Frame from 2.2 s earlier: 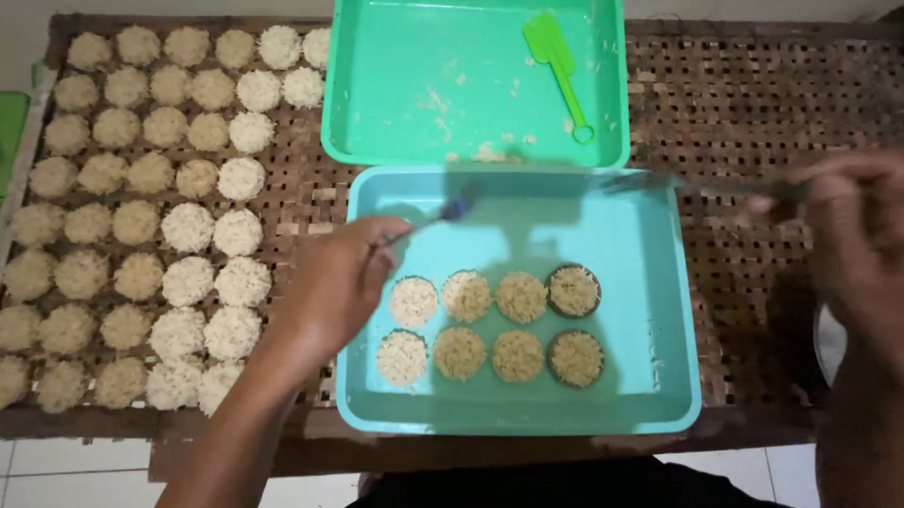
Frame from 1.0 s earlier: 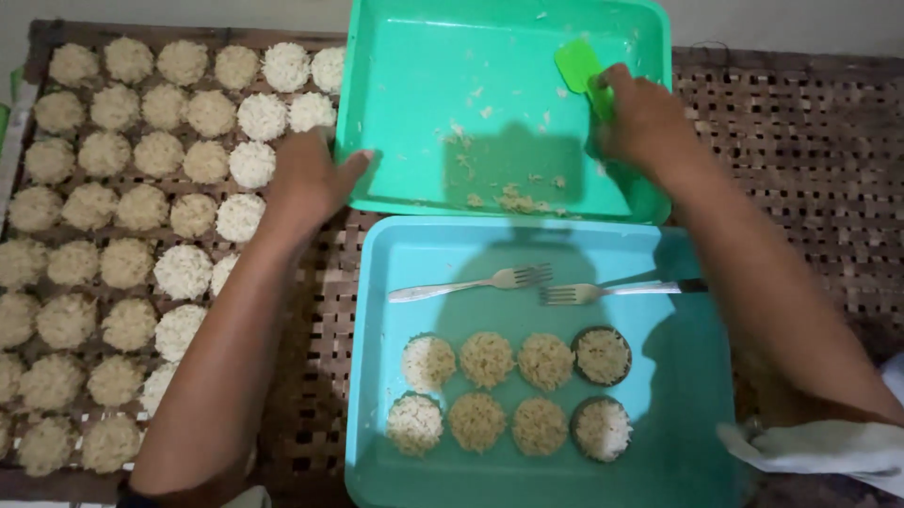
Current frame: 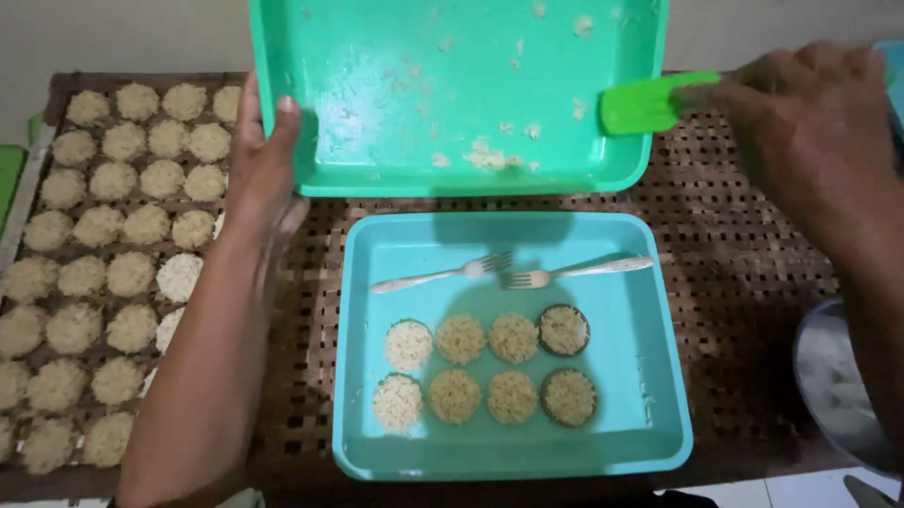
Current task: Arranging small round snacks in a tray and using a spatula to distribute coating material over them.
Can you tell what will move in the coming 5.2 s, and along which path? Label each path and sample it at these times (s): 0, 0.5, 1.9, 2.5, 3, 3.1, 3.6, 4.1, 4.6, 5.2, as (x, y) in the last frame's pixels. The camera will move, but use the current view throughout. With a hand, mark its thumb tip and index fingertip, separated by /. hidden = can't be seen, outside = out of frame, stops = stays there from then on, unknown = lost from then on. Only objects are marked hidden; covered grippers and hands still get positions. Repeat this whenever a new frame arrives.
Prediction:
green plastic tray: (459, 63) (468, 88) (414, 158) (425, 164) (458, 170) (458, 170) (412, 181) (426, 177) stops
lime green spatula: (692, 96) (651, 181) (648, 313) (655, 314) (617, 233) (586, 242) (541, 221) stops
left hand: (292, 100)/(262, 58) (249, 160)/(218, 92) (278, 221)/(238, 181) (286, 238)/(243, 195) (322, 242)/(284, 189) (317, 248)/(284, 203) (277, 246)/(254, 203) (291, 237)/(260, 195) stops
right hand: (738, 104)/(702, 90) (681, 198)/(645, 187) (707, 335)/(654, 287) (699, 340)/(649, 302) (664, 243)/(648, 205) (664, 219)/(641, 203) (598, 316)/(586, 305) (584, 307)/(588, 307) (604, 302)/(611, 297) (587, 298)/(578, 289)

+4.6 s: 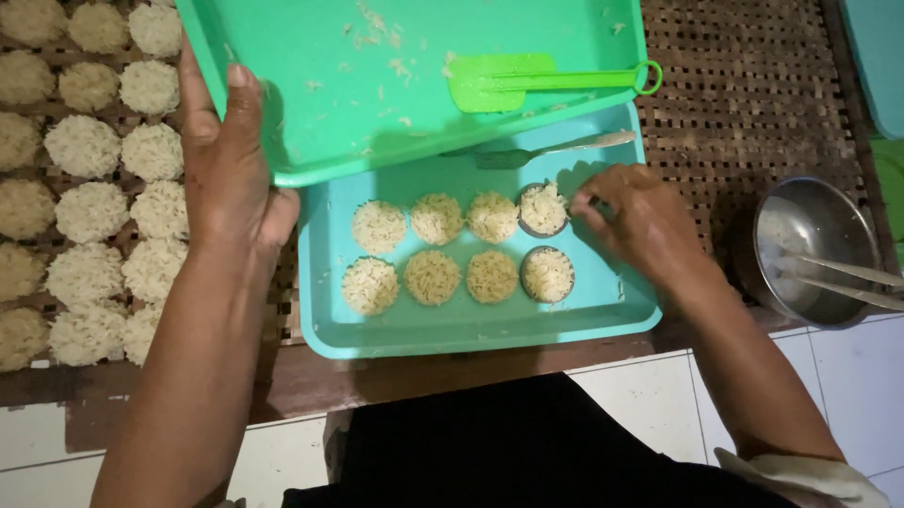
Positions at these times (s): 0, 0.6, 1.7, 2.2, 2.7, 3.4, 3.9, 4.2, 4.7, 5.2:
green plastic tray: (410, 31) (403, 37) (410, 35) (408, 32) (439, 22) outside outside (584, 54) (333, 37) (321, 49)
lime green spatula: (545, 82) (545, 82) (545, 82) (545, 82) (551, 134) (680, 97) (534, 90) (488, 69) (598, 210) (508, 223)
left hand: (241, 77)/(195, 31) (238, 84)/(196, 34) (242, 77)/(189, 19) (241, 75)/(188, 21) (276, 91)/(226, 22) (250, 99)/(214, 17) (325, 87)/(256, 0) (383, 134)/(333, 47) (151, 87)/(62, 22) (131, 114)/(53, 54)
right hand: (583, 205)/(590, 200) (567, 199)/(559, 190) (555, 204)/(558, 200) (573, 198)/(569, 184) (629, 141)/(609, 131) (706, 131)/(709, 66) (545, 120)/(548, 68) (507, 93)/(510, 33) (628, 234)/(619, 183) (543, 239)/(523, 212)

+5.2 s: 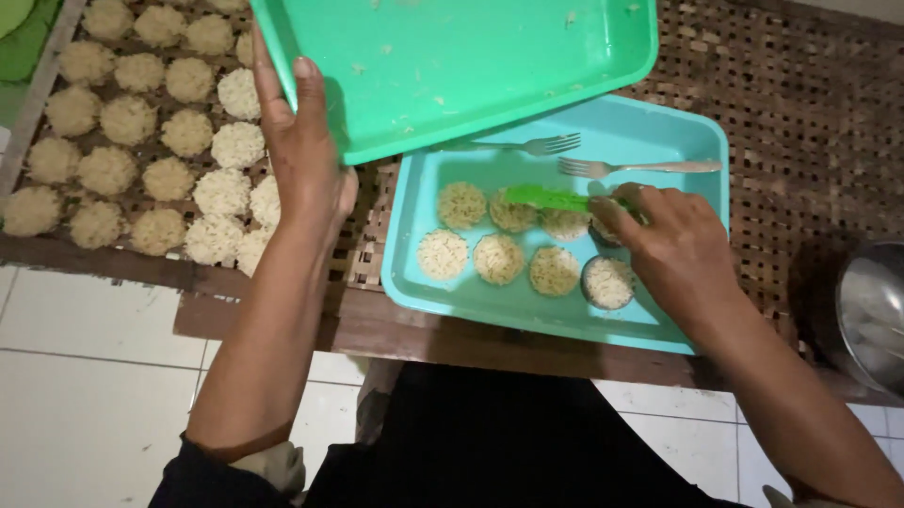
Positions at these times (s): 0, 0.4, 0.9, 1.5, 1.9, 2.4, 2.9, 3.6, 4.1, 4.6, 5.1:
green plastic tray: (452, 31) (441, 23) (422, 18) outside outside outside (618, 11) outside outside outside (620, 3)
lime green spatula: (586, 203) (582, 194) (575, 201) (724, 43) outside (589, 63) (567, 51) (601, 97) (523, 131) outside (529, 113)
left hand: (306, 66)/(261, 19) (284, 69)/(233, 21) (270, 75)/(208, 23) (300, 95)/(253, 30) (295, 104)/(264, 30) (363, 81)/outside (393, 95)/(365, 13) (351, 74)/outside (378, 84)/(346, 8) (335, 82)/(308, 4) (397, 67)/outside
right hand: (617, 228)/(601, 200) (634, 215)/(599, 197) (620, 217)/(590, 202) (764, 77)/(779, 9) (801, 25)/outside (643, 72)/(615, 28) (611, 60)/(581, 21) (642, 99)/(618, 61) (546, 127)/(526, 100) (848, 12)/outside (561, 118)/(532, 88)

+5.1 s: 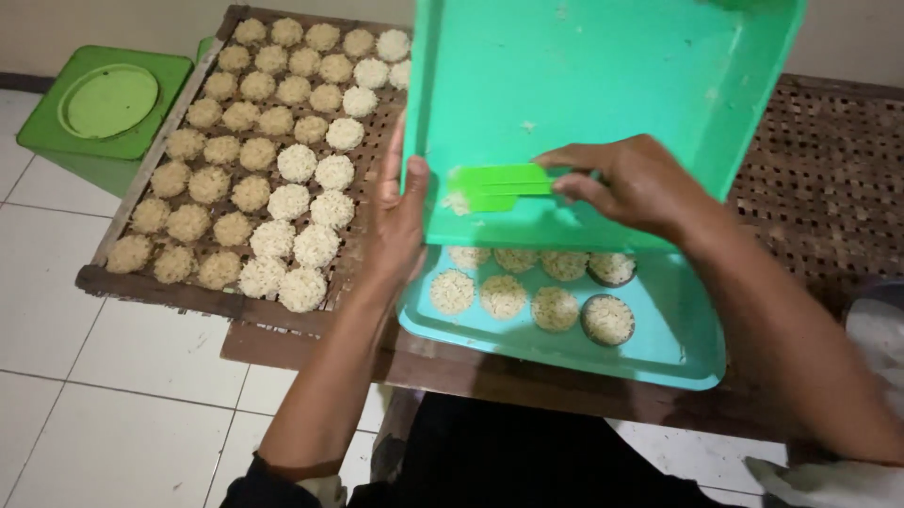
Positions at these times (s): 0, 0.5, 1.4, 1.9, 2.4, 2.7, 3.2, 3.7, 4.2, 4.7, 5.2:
green plastic tray: (593, 102) (575, 102) (568, 83) (502, 102) (473, 112) (464, 117) (469, 117) (472, 117) (474, 118) (482, 96) (528, 94)
lime green spatula: (541, 183) (566, 179) (560, 188) (524, 229) (533, 235) (533, 238) (536, 239) (530, 218) (518, 236) (607, 157) (547, 186)
left hand: (425, 154)/(404, 100) (408, 153)/(398, 100) (421, 97)/(399, 57) (348, 114)/(325, 76) (307, 137)/(277, 99) (297, 147)/(276, 106) (299, 144)/(274, 105) (304, 145)/(279, 105) (308, 145)/(283, 106) (321, 156)/(298, 112) (359, 172)/(343, 118)
right hand: (562, 186)/(537, 164) (589, 181)/(570, 155) (591, 184)/(566, 170) (543, 239)/(520, 212) (554, 235)/(553, 246) (575, 252)/(541, 228) (572, 253)/(549, 233) (557, 232)/(539, 209) (553, 244)/(513, 226) (687, 193)/(653, 153) (589, 208)/(568, 181)

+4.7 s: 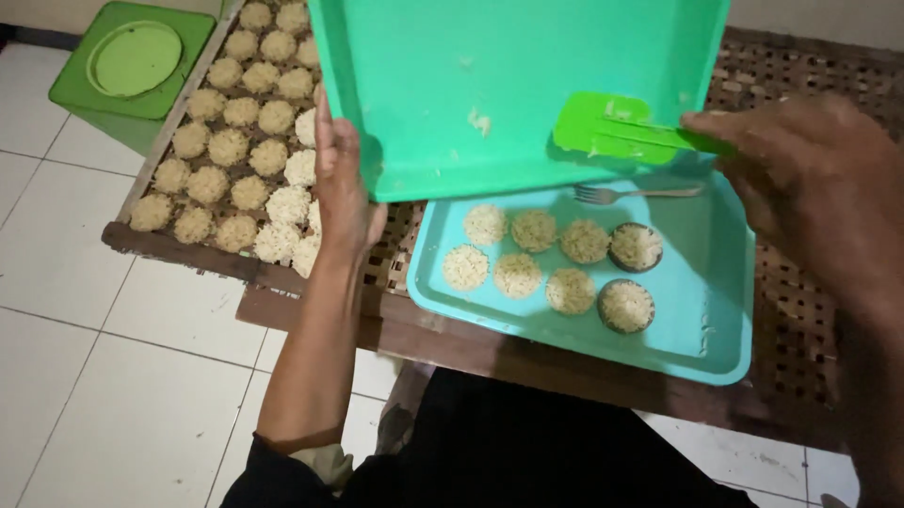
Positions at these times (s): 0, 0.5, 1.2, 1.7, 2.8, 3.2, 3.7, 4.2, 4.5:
green plastic tray: (516, 63) (567, 61) (610, 49) (574, 43) (514, 91) (439, 88) (451, 90) (500, 62) (513, 53)
lime green spatula: (650, 133) (582, 163) (586, 30) (634, 148) (632, 193) (603, 228) (604, 221) (683, 158) (741, 117)
left hand: (345, 126)/(323, 80) (384, 143)/(369, 86) (414, 165)/(399, 109) (378, 143)/(361, 92) (332, 129)/(309, 84) (310, 144)/(260, 113) (310, 143)/(268, 109) (340, 151)/(325, 107) (327, 145)/(309, 94)
right hand: (736, 174)/(702, 128) (626, 188)/(604, 158) (612, 88)/(610, 27) (699, 166)/(668, 139) (695, 226)/(670, 186) (650, 237)/(621, 225) (654, 213)/(617, 221) (745, 201)/(730, 138) (811, 129)/(789, 118)

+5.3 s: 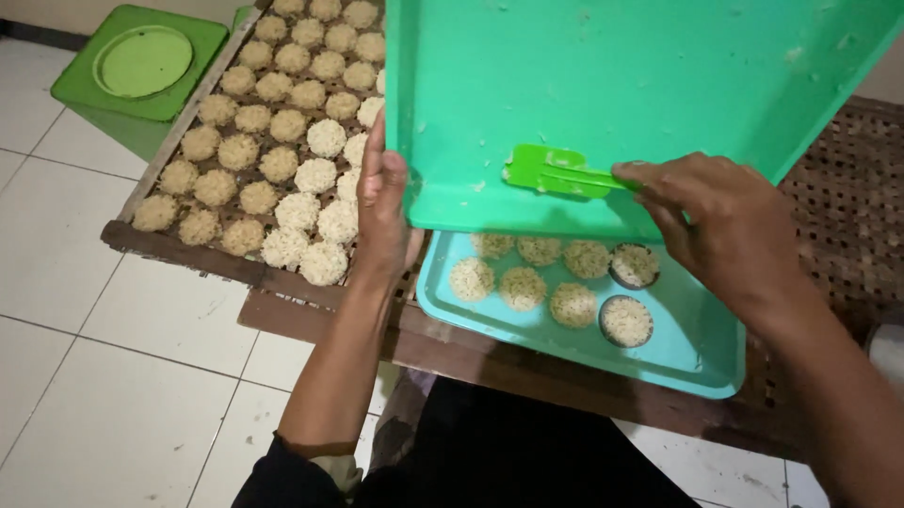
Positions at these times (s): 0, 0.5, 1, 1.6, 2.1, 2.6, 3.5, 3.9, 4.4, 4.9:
green plastic tray: (621, 85) (615, 83) (630, 90) (634, 96) (622, 91) (621, 93) (621, 96) (614, 94) (616, 97) (599, 97)
lime green spatula: (593, 178) (544, 194) (533, 125) (520, 169) (546, 157) (522, 198) (517, 194) (555, 186) (522, 211) (577, 184)
left hand: (396, 158)/(391, 99) (387, 157)/(386, 109) (402, 166)/(403, 119) (407, 164)/(409, 114) (406, 170)/(406, 113) (412, 177)/(409, 128) (415, 174)/(411, 119) (408, 175)/(408, 119) (408, 170)/(402, 124) (409, 167)/(402, 117)
right hand: (645, 196)/(626, 175) (592, 203)/(563, 188) (581, 143)/(556, 121) (581, 160)/(548, 157) (604, 164)/(585, 161) (574, 186)/(554, 189) (560, 189)/(539, 185) (622, 197)/(585, 187) (562, 223)/(528, 199) (626, 216)/(602, 178)

